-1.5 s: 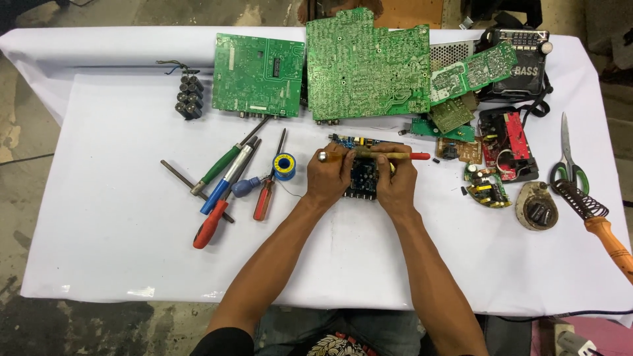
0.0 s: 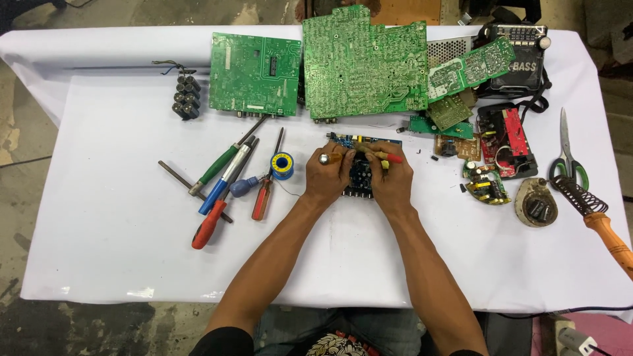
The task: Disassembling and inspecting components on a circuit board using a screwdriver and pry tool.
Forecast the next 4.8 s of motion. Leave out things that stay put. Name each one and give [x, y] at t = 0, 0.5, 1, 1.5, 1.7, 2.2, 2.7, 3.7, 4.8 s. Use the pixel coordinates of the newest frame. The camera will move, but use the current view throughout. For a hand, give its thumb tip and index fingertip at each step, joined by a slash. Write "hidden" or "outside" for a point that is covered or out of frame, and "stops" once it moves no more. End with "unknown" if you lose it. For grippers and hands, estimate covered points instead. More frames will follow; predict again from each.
wooden brush with red tip: [380, 154] [387, 152] [383, 154] [381, 152] [381, 156] [382, 155] [381, 156] [394, 152] [383, 158]

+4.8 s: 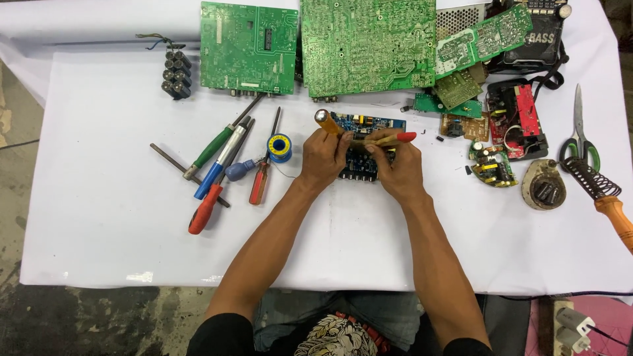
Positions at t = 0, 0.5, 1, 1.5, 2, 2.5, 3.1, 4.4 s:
amber-handled screwdriver with metal cap: [331, 126] [332, 126] [333, 127] [329, 125] [330, 120] [328, 125] [320, 135] [337, 136]
wooden brush with red tip: [386, 139] [391, 139] [391, 137] [386, 140] [384, 137] [385, 139] [414, 129] [432, 133]
right hand: [369, 142]/[374, 137] [370, 140]/[375, 136] [374, 138]/[380, 135] [371, 140]/[377, 137] [371, 138]/[376, 134] [369, 139]/[375, 137] [399, 128]/[406, 128] [417, 131]/[422, 132]

